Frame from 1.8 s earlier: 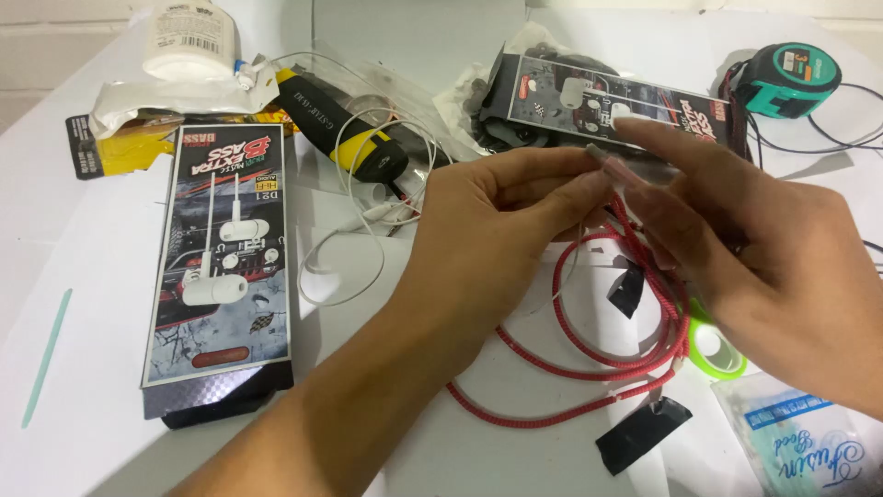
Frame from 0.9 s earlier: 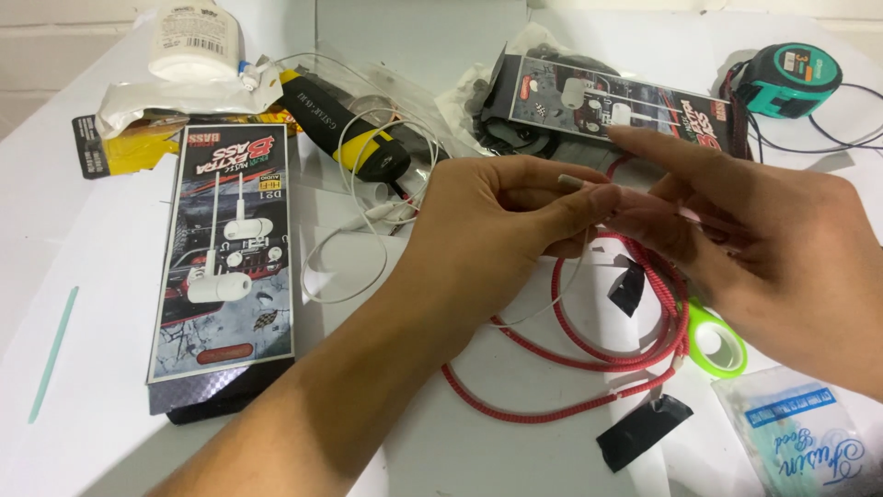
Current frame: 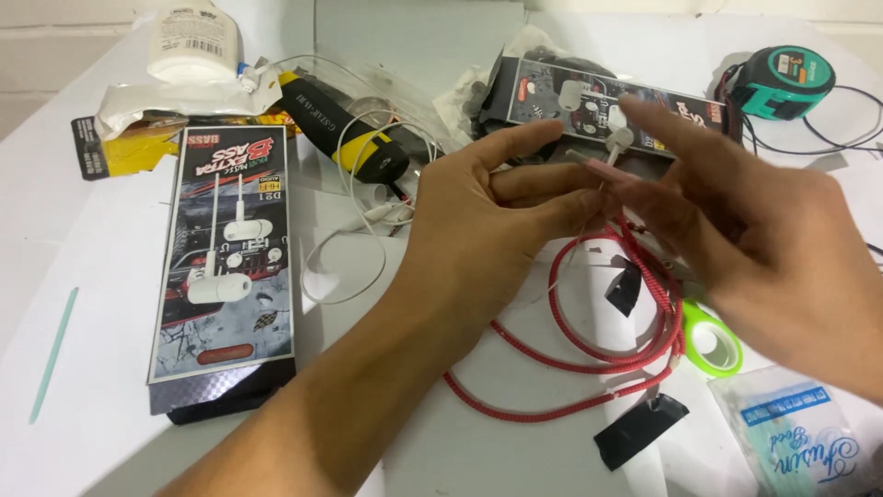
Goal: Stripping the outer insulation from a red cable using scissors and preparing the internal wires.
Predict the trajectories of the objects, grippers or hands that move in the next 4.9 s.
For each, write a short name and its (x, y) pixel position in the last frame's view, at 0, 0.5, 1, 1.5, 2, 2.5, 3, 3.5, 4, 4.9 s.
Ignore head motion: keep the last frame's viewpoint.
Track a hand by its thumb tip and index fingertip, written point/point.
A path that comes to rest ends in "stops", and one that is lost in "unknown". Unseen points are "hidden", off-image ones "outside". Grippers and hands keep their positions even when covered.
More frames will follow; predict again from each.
pink craft knife: (614, 175) (615, 173) (635, 158) (640, 153) (673, 178) (677, 175) (673, 191) (706, 170) (652, 134) (613, 179)
white earbud with short wire: (620, 141) (626, 149) (623, 183) (650, 321) stops
left hand: (602, 198)/(564, 125) (600, 196)/(558, 118) (605, 204)/(600, 137) (592, 210)/(617, 166) (535, 228)/(528, 199) (529, 177)/(542, 170) (595, 214)/(584, 208) (607, 208)/(612, 200) (594, 174)/(608, 186) (593, 172)/(620, 198)
right hand: (638, 194)/(629, 104) (634, 186)/(606, 118) (656, 174)/(632, 96) (660, 167)/(632, 150) (628, 220)/(631, 223) (640, 217)/(643, 217) (654, 218)/(619, 186) (670, 180)/(656, 155) (696, 169)/(634, 120) (639, 210)/(598, 148)

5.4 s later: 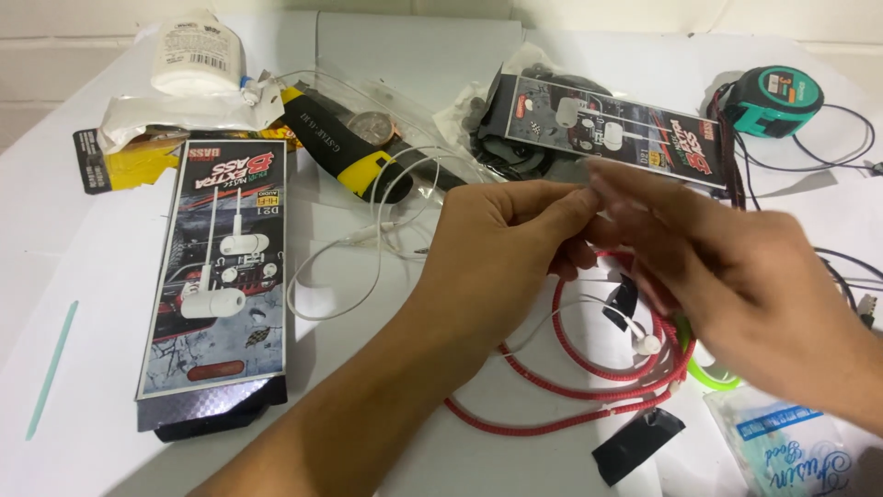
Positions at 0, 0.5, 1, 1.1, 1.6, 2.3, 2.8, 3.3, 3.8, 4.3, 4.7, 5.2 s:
pink craft knife: (614, 196) (613, 194) (618, 194) (615, 196) (642, 202) (629, 177) (627, 186) (618, 183) (620, 181) (623, 182) (615, 190) (636, 178)
left hand: (592, 195)/(618, 205) (595, 209)/(630, 210) (608, 211)/(632, 228) (606, 214)/(631, 217) (611, 210)/(638, 215) (633, 203)/(646, 215) (616, 209)/(640, 209) (614, 207)/(636, 206) (628, 206)/(633, 225) (595, 199)/(612, 209) (599, 204)/(618, 211) (628, 237)/(637, 258)
right hand: (641, 231)/(598, 168) (644, 227)/(600, 168) (651, 213)/(601, 168) (657, 223)/(597, 175) (654, 217)/(602, 171) (672, 193)/(616, 164) (664, 216)/(618, 170) (651, 210)/(606, 172) (652, 212)/(610, 169) (653, 208)/(611, 167) (642, 220)/(602, 173) (650, 206)/(631, 182)

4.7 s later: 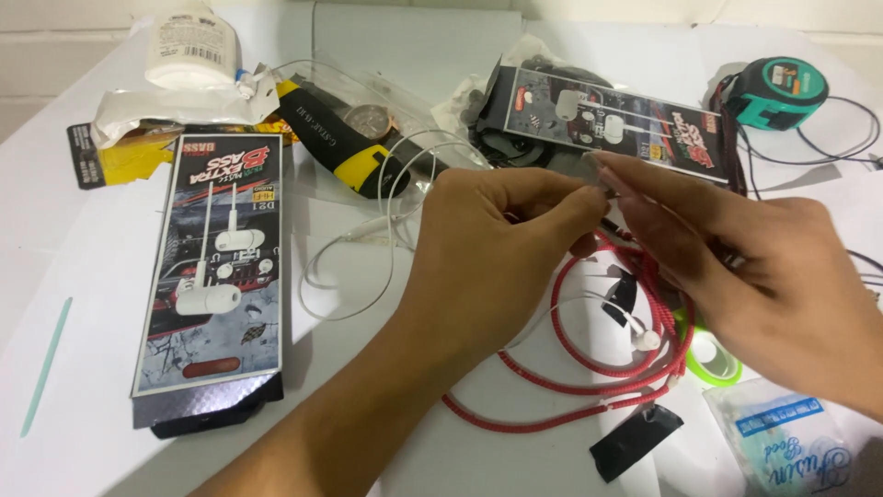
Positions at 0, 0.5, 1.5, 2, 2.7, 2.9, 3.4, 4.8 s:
pink craft knife: (617, 184) (638, 171) (614, 182) (617, 188) (617, 183) (609, 206) (667, 159) (687, 209)
red braided cable: (614, 373) (615, 373) (618, 372) (616, 371) (616, 370) (619, 371) (620, 370) (625, 322)
left hand: (600, 199)/(619, 206) (629, 232)/(639, 253) (596, 208)/(608, 240) (612, 206)/(623, 180) (616, 216)/(613, 167) (616, 217)/(547, 127) (620, 228)/(639, 172) (559, 216)/(529, 225)
right hand: (643, 214)/(603, 166) (652, 200)/(632, 176) (661, 207)/(596, 156) (654, 214)/(600, 154) (648, 229)/(605, 158) (640, 249)/(596, 174) (701, 170)/(647, 122) (676, 262)/(673, 263)

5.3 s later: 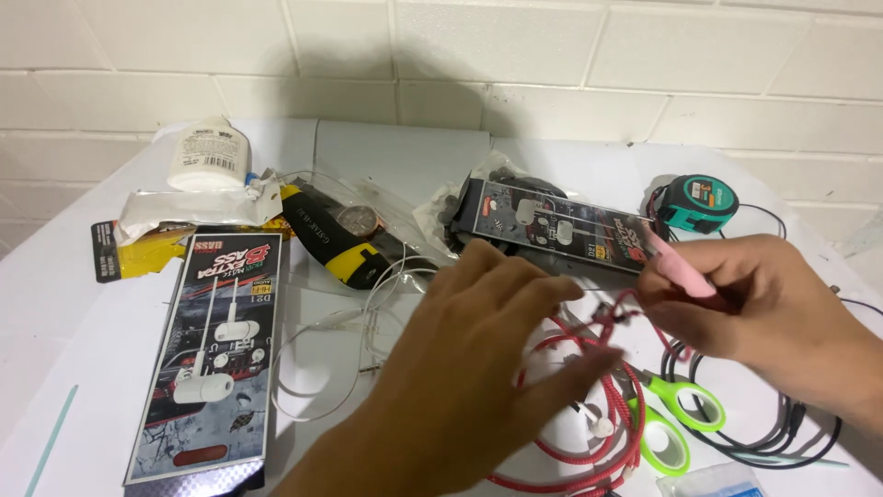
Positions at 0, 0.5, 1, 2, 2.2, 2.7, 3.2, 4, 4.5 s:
pink craft knife: (679, 269) (665, 268) (650, 289) (659, 290) (656, 292) (650, 299) (631, 325) (607, 375) (622, 348)
red braided cable: (593, 421) (598, 428) (597, 428) (585, 409) (587, 409) (586, 413) (584, 415) (580, 433) (581, 433)
left hand: (616, 364)/(583, 296) (600, 368)/(567, 386) (567, 341)/(565, 391) (579, 367)/(568, 324) (580, 365)/(570, 329) (575, 354)/(567, 338) (579, 371)/(559, 357) (595, 418)/(541, 394) (580, 405)/(573, 379)
right hand: (647, 313)/(665, 332) (643, 308)/(683, 342) (618, 329)/(597, 332) (624, 329)/(604, 334) (623, 334)/(604, 336) (621, 337)/(611, 354) (596, 354)/(588, 347) (613, 408)/(593, 418) (590, 373)/(691, 343)

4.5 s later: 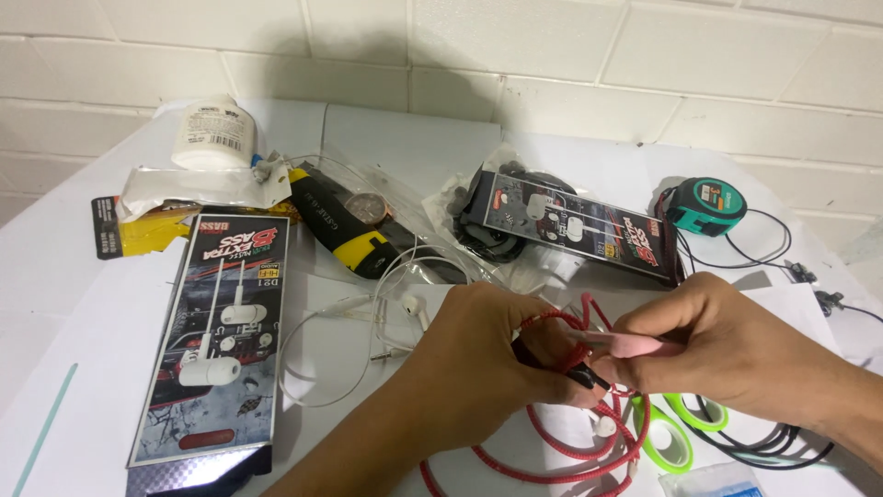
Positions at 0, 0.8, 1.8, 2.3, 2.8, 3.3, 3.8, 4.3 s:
pink craft knife: (629, 345) (616, 346) (612, 353) (612, 338) (615, 329) (611, 330) (616, 330) (632, 339)
left hand: (589, 400)/(583, 374) (606, 402)/(627, 338) (596, 392)/(514, 373) (588, 342)/(608, 328) (587, 341)/(597, 339) (591, 339)/(572, 370) (595, 344)/(564, 372) (604, 345)/(567, 372)
right hand: (596, 369)/(698, 343) (615, 391)/(677, 380) (625, 397)/(676, 384) (614, 376)/(600, 388) (592, 333)/(586, 400) (596, 361)/(610, 389) (621, 367)/(647, 375) (615, 377)/(606, 391)

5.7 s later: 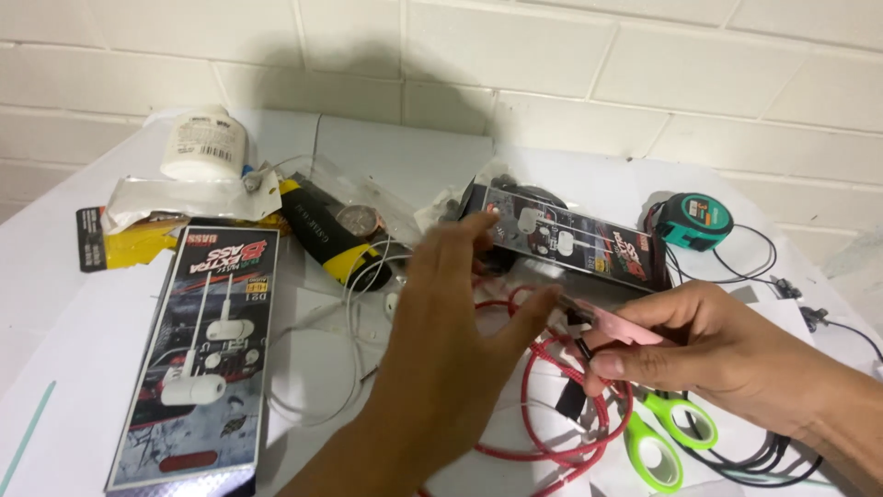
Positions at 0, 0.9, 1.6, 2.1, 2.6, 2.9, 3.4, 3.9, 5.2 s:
pink craft knife: (621, 327) (624, 311) (631, 309) (618, 317) (614, 318) (630, 309) (618, 314) stops
red braided cable: (573, 400) (567, 435) (572, 435) (570, 438) stops
left hand: (548, 296)/(500, 220) (604, 353)/(564, 406) (583, 366)/(587, 400) (585, 379)/(565, 401) (585, 370)/(545, 406) (595, 361)/(598, 368) (583, 369)/(576, 408) (577, 369)/(572, 394) (580, 366)/(589, 391)
right hand: (601, 369)/(594, 383) (599, 344)/(581, 330) (594, 329)/(669, 367) (589, 333)/(631, 374) (588, 325)/(580, 363) (594, 323)/(586, 332) (585, 338)/(590, 362) (597, 326)/(579, 349) (589, 340)/(580, 350)

